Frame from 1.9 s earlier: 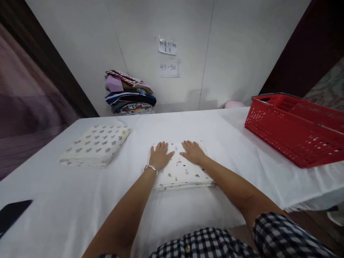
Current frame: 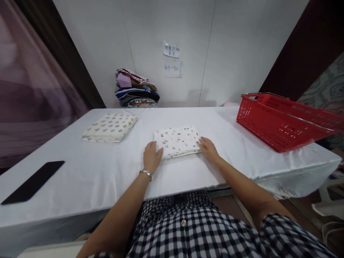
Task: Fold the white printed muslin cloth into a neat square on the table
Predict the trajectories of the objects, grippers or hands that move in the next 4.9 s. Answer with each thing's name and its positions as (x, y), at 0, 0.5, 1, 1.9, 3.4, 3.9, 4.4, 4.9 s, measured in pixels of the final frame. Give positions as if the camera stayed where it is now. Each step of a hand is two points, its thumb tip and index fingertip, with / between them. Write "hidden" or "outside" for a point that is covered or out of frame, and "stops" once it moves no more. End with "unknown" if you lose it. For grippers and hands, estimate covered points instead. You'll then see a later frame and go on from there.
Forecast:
left hand: (161, 148)/(157, 142) (176, 154)/(177, 152) (175, 154)/(177, 155) (168, 158)/(175, 151) (164, 154)/(172, 146) (163, 150)/(170, 138) (163, 143)/(171, 128) (155, 123)/(156, 107)
right hand: (199, 145)/(197, 141) (190, 150)/(187, 150) (191, 150)/(187, 151) (200, 153)/(193, 149) (203, 148)/(195, 145) (200, 149)/(192, 144) (201, 145)/(195, 141) (204, 123)/(200, 111)

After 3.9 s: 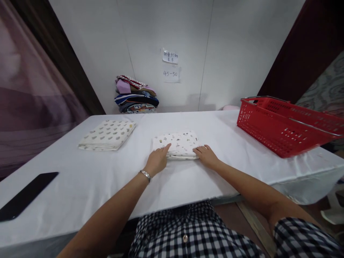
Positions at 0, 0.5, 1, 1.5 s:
white printed muslin cloth: (177, 145) (180, 142) (177, 148) (175, 155)
left hand: (163, 158)/(170, 145) (162, 151)/(170, 135) (154, 132)/(154, 115) (158, 137)/(154, 135)
right hand: (201, 156)/(193, 151) (202, 152)/(195, 148) (205, 130)/(200, 118) (188, 135)/(189, 129)

